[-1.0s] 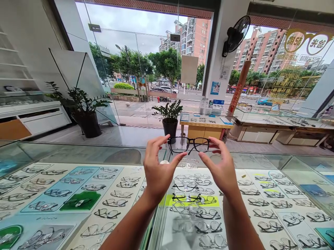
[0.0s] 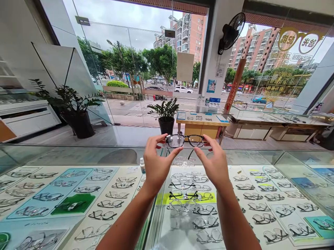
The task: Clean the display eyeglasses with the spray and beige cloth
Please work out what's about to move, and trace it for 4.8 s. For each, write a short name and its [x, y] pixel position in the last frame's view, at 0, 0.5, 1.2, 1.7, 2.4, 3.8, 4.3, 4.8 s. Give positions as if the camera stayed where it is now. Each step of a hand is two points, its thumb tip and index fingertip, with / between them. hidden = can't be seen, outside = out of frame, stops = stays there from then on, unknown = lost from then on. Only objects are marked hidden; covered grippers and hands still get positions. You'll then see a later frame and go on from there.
right hand: [196, 147]/[202, 136] [195, 147]/[201, 137] [197, 146]/[205, 135] [196, 147]/[203, 136] [196, 148]/[202, 137] [211, 140]/[206, 136] stops

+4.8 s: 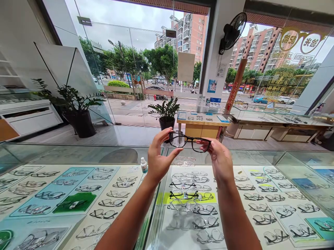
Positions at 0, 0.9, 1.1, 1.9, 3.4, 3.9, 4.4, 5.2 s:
black-framed eyeglasses: [190, 142] [188, 153] [188, 153] [188, 147] [184, 170] stops
clear thin-framed eyeglasses: hidden hidden hidden [189, 159] [185, 160] [194, 147] [195, 148] [192, 147]
left hand: [182, 148]/[170, 130] [183, 160]/[182, 138] [184, 159]/[180, 134] [188, 149]/[187, 149] [186, 167]/[186, 168] [189, 152]/[192, 151] [190, 159]/[196, 152] [187, 153]/[187, 152]
right hand: [212, 141]/[200, 140] [194, 152]/[191, 155] [193, 153]/[189, 154] [195, 152]/[191, 154] [200, 150]/[216, 165] [198, 151]/[209, 164] [197, 154]/[194, 155] [195, 155]/[195, 158]

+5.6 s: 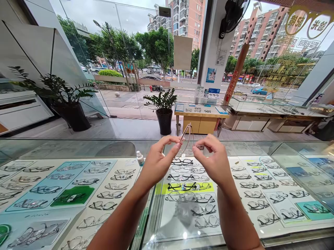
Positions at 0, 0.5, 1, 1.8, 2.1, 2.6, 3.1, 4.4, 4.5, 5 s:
clear thin-framed eyeglasses: [187, 135] [180, 131] [177, 136] [161, 126] [179, 129] [187, 137] [192, 162] [190, 244] [189, 245] outside
small spray bottle: [140, 158] [140, 158] [140, 158] [140, 158] [140, 158] [140, 158] [140, 158] [168, 207] [169, 203] [171, 206]
left hand: [180, 145]/[182, 145] [168, 142]/[169, 145] [174, 145]/[174, 146] [164, 132]/[164, 132] [178, 140]/[177, 142] [183, 145]/[187, 146] [144, 156]/[133, 151] [165, 193]/[166, 219] [171, 195]/[170, 218] [174, 196]/[171, 218]
right hand: [195, 148]/[195, 151] [207, 137]/[208, 140] [189, 149]/[183, 146] [189, 147]/[186, 151] [184, 150]/[182, 140] [183, 149]/[180, 146] [192, 166]/[186, 164] [188, 220]/[177, 224] [185, 225]/[174, 230] [188, 225]/[176, 231]

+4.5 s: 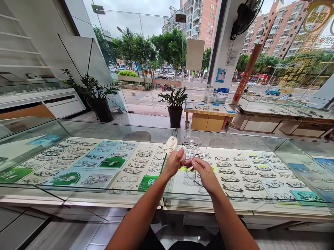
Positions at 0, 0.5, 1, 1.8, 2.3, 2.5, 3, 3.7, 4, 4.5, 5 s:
clear thin-framed eyeglasses: [194, 164] [195, 165] [197, 159] [201, 161] [201, 160] [202, 160] [210, 162] [205, 165] [202, 165] [196, 167] [194, 169]
small spray bottle: [182, 154] [183, 156] [184, 166] [142, 145] [141, 146] stops
beige cloth: [170, 145] [170, 145] [170, 145] [170, 145] [170, 145] [170, 145] [174, 141] [169, 148] [179, 154] [187, 159] [187, 158]
left hand: [184, 149]/[182, 165] [186, 150]/[182, 166] [192, 161]/[183, 175] [147, 147]/[143, 144] [146, 149]/[139, 146] [147, 147]/[133, 145] [178, 145]/[177, 143] [168, 141]/[168, 143] [177, 147]/[178, 145] [185, 160]/[191, 151] [186, 158]/[188, 151]
right hand: [192, 161]/[185, 166] [193, 161]/[186, 166] [197, 156]/[190, 160] [201, 156]/[194, 159] [201, 156]/[195, 159] [203, 156]/[196, 159] [211, 159]/[204, 161] [206, 160]/[199, 164] [202, 161]/[195, 165] [198, 161]/[192, 166] [195, 163]/[189, 169]

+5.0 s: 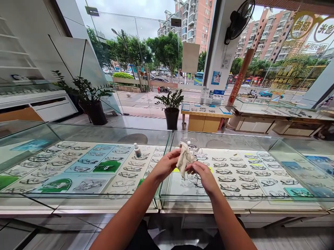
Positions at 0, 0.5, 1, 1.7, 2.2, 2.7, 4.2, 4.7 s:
clear thin-framed eyeglasses: [191, 169] [190, 172] [190, 174] [189, 171] [189, 171] [190, 171] [189, 170] [192, 156]
beige cloth: [184, 159] [186, 163] [188, 165] [185, 167] [186, 168] [187, 168] [188, 163] [192, 171]
left hand: [183, 159]/[186, 152] [188, 159]/[186, 154] [186, 154]/[185, 168] [185, 158]/[185, 162] [185, 158]/[187, 163] [186, 155]/[187, 160] [180, 150]/[182, 156] [190, 161]/[193, 167]
right hand: [192, 163]/[187, 170] [189, 166]/[186, 175] [188, 167]/[182, 175] [190, 166]/[185, 174] [190, 166]/[185, 174] [189, 165]/[185, 171] [189, 164]/[184, 169] [196, 156]/[190, 158]

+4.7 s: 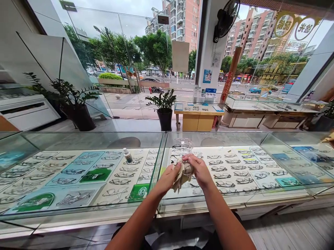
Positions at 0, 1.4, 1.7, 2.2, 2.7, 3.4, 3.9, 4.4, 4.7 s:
clear thin-framed eyeglasses: [185, 157] [183, 161] [183, 160] [184, 161] [185, 161] [184, 161] [194, 153] [193, 161] [193, 164]
beige cloth: [183, 175] [181, 175] [182, 177] [182, 178] [184, 175] [181, 177] [171, 168] [151, 166] [152, 170]
left hand: [183, 163]/[186, 169] [185, 168]/[186, 165] [182, 166]/[186, 167] [184, 169]/[187, 169] [186, 171]/[188, 168] [184, 167]/[186, 165] [165, 157]/[171, 158] [152, 165]/[149, 166] [158, 166]/[153, 161]
right hand: [189, 157]/[183, 160] [184, 161]/[179, 160] [186, 160]/[181, 161] [186, 161]/[181, 162] [188, 160]/[182, 160] [185, 162]/[180, 162] [197, 155]/[193, 155] [195, 158]/[193, 162] [193, 160]/[193, 165]

